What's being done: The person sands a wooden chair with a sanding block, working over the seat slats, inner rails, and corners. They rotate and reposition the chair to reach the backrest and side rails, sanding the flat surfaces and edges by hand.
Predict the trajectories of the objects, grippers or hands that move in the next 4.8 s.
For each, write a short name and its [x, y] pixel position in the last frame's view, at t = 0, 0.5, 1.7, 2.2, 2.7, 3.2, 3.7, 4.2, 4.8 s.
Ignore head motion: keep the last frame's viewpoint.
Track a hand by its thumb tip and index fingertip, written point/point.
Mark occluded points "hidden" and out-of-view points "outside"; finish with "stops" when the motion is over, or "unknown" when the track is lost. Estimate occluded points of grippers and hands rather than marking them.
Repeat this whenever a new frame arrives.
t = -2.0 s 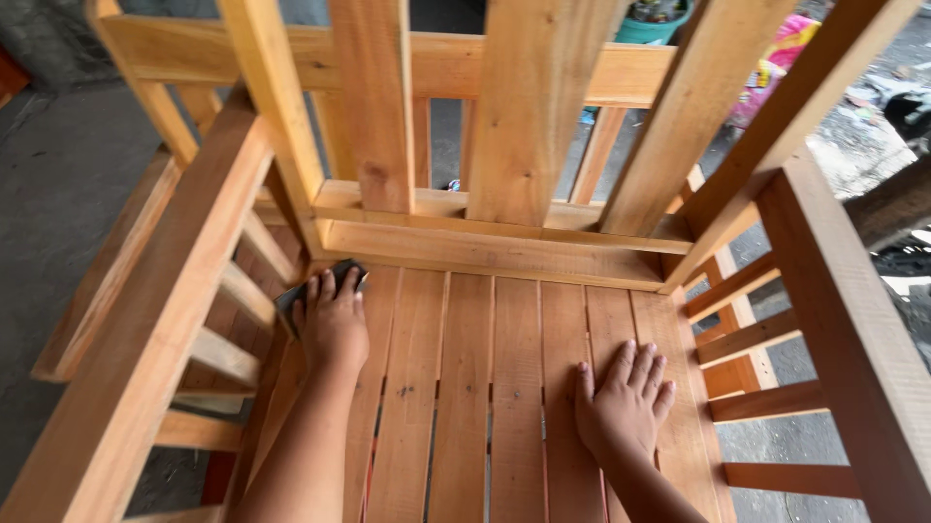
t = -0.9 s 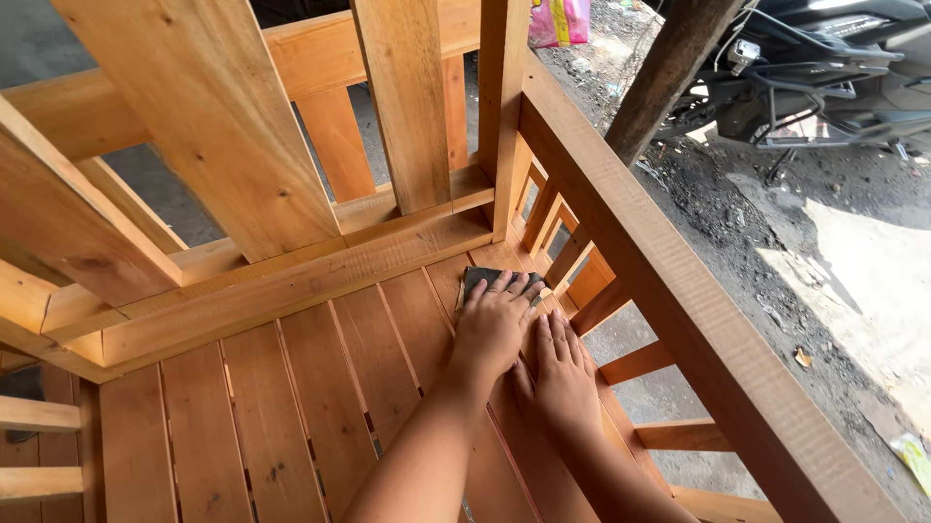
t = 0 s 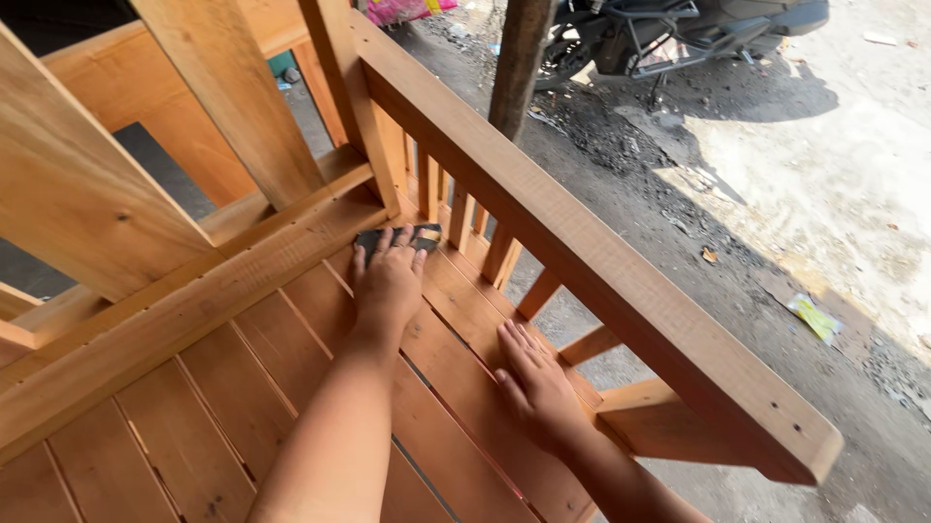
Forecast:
dark folded sandpaper pad: [399, 240] [526, 379] outside outside outside [217, 342] [349, 514] [292, 422] [366, 381]
left hand: [426, 254]/[421, 233] [559, 404]/[554, 374] outside outside outside/[353, 515] [249, 351]/[242, 324] outside/[372, 494] [324, 437]/[309, 404] [398, 398]/[391, 363]
right hand: [504, 371]/[508, 327] [582, 391]/[564, 349] [547, 434]/[543, 384] [542, 438]/[544, 385] [441, 445]/[449, 376] [382, 384]/[391, 322] [388, 387]/[384, 331] [392, 391]/[389, 339] [439, 351]/[442, 309]

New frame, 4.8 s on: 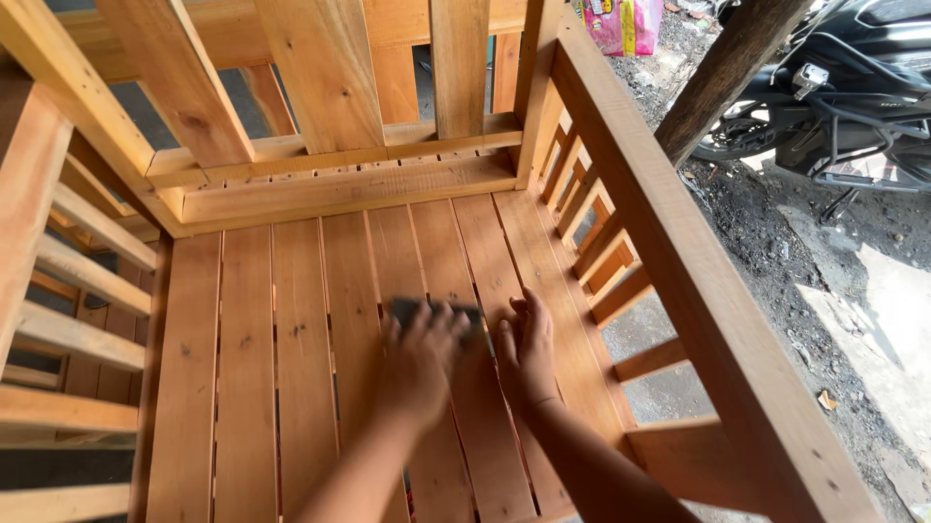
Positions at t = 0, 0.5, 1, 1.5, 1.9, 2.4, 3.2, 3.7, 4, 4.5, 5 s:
dark folded sandpaper pad: [435, 318] [462, 338] [448, 242] [360, 453] [351, 352] [380, 288] [300, 256] [305, 356] [302, 282] [288, 287] [430, 188]
left hand: [453, 345]/[461, 315] [479, 369]/[484, 335] [463, 263]/[462, 249] [365, 488]/[378, 449] [369, 384]/[374, 350] [398, 310]/[399, 288] [330, 271]/[329, 247] [333, 374]/[333, 338] [330, 304]/[329, 288] [311, 305]/[307, 285] [444, 199]/[446, 177]
right hand: [505, 325]/[523, 291] [533, 328]/[531, 307] [531, 330]/[531, 310] [519, 322]/[523, 298] [467, 321]/[488, 280] [466, 320]/[488, 277] [466, 319]/[488, 276] [465, 321]/[488, 277] [466, 320]/[489, 278] [466, 324]/[487, 279] [469, 312]/[495, 267]

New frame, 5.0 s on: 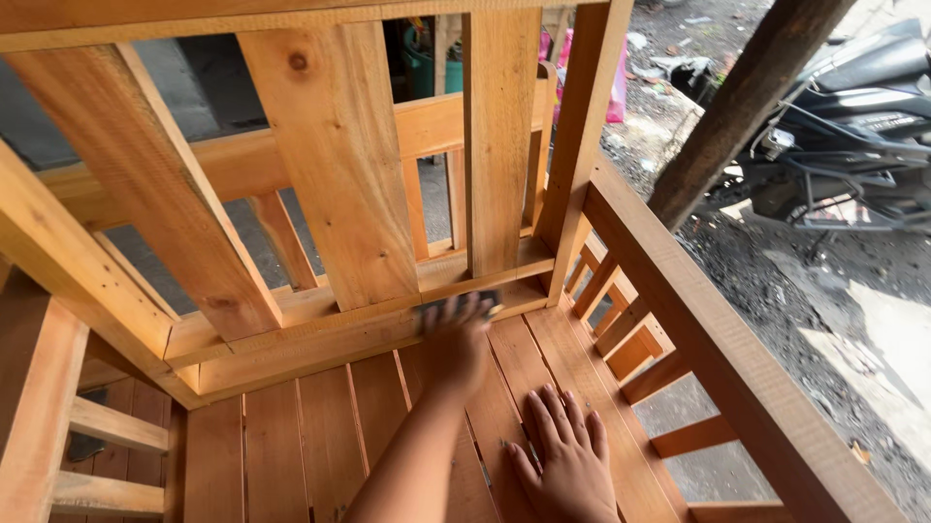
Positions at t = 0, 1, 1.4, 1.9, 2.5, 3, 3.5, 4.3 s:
dark folded sandpaper pad: [457, 309] [462, 318] [294, 364] [324, 353] [460, 315] [457, 315] [255, 368] [160, 397]
left hand: [474, 321]/[472, 296] [487, 303]/[478, 301] [338, 345]/[332, 345] [359, 348]/[360, 339] [475, 324]/[474, 323] [470, 314]/[468, 308] [307, 336]/[308, 339] [161, 395]/[180, 383]
right hand: [515, 446]/[535, 390] [518, 363]/[551, 324] [518, 362]/[548, 323] [519, 360]/[550, 324] [522, 360]/[551, 323] [522, 358]/[551, 320] [522, 355]/[551, 318] [421, 352]/[405, 312]

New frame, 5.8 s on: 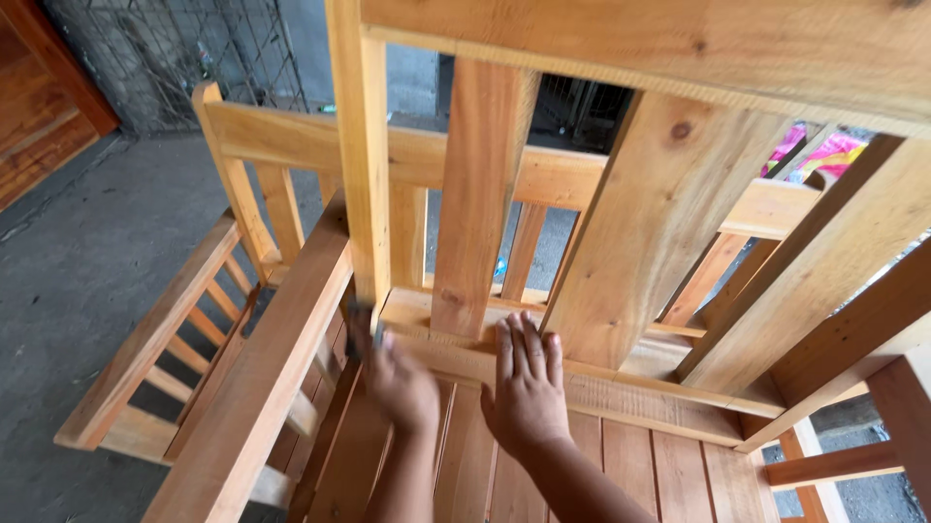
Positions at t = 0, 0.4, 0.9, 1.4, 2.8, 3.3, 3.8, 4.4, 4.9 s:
dark folded sandpaper pad: [365, 328] [374, 325] [375, 282] [377, 328] [381, 345] [377, 343] [368, 350] [419, 395] [475, 429]
left hand: [391, 329]/[373, 304] [400, 322]/[385, 291] [398, 324]/[383, 294] [400, 329]/[381, 300] [407, 350]/[386, 339] [398, 366]/[390, 352] [388, 366]/[383, 359] [387, 392]/[392, 376] [366, 450]/[344, 415]
right hand: [484, 385]/[507, 320] [484, 387]/[504, 321] [485, 384]/[508, 325] [482, 385]/[506, 324] [484, 386]/[506, 327] [483, 385]/[504, 322] [483, 385]/[504, 323] [445, 466]/[466, 383] [482, 437]/[468, 424]

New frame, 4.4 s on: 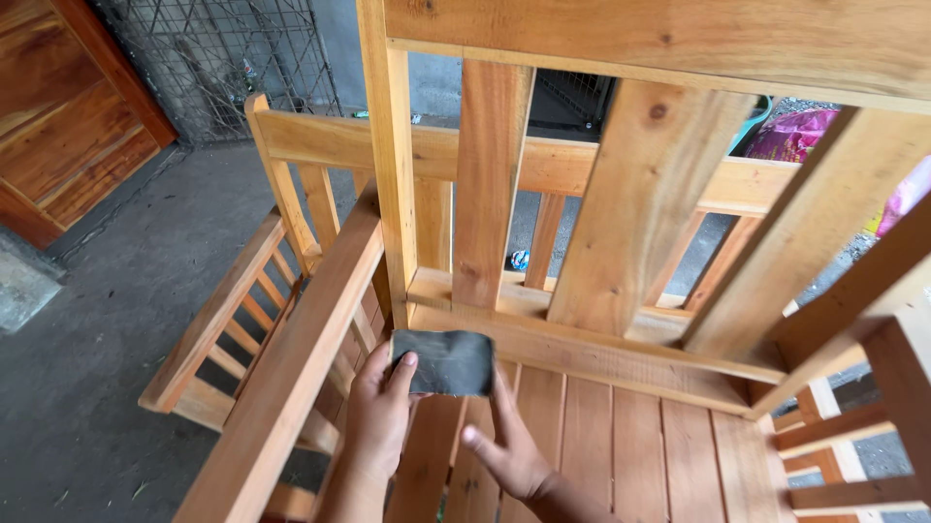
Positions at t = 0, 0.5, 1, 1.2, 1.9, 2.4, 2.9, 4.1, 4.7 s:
dark folded sandpaper pad: [442, 362] [494, 397] [444, 343] [419, 320] [427, 322] [434, 323] [417, 326] [780, 466] [786, 386]
left hand: [414, 359]/[418, 346] [396, 402]/[377, 372] [355, 324]/[358, 250] [382, 322]/[362, 252] [385, 321]/[363, 253] [384, 323]/[363, 252] [379, 328]/[357, 256] [571, 439]/[588, 395] [630, 447]/[624, 368]
right hand: [465, 421]/[485, 352] [501, 403]/[489, 393] [434, 362]/[457, 318] [416, 303]/[385, 286] [368, 334]/[366, 299] [414, 328]/[428, 293] [406, 304]/[407, 295] [763, 467]/[802, 430] [758, 404]/[796, 378]

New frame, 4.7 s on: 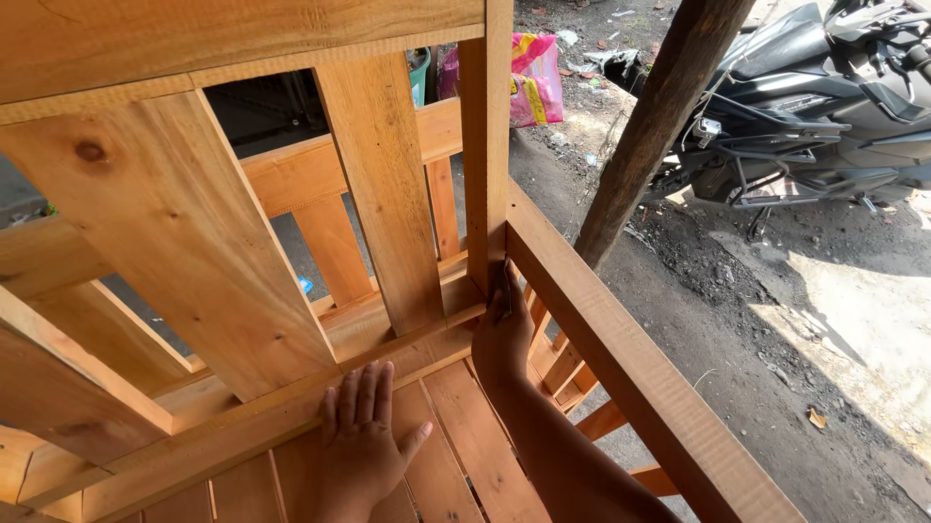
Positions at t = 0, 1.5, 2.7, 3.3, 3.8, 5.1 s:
dark folded sandpaper pad: [503, 292] [462, 364] [613, 278] [411, 251] [355, 121] hidden
left hand: [425, 425]/[383, 361] [456, 376]/[444, 316] [624, 294]/[568, 233] [438, 250]/[399, 217] [366, 107]/[376, 138] [421, 207]/[427, 209]
right hand: [494, 318]/[505, 281] [502, 320]/[482, 296] [856, 281]/[740, 247] [598, 168]/[551, 163] [445, 142]/[410, 126] [450, 114]/[409, 90]

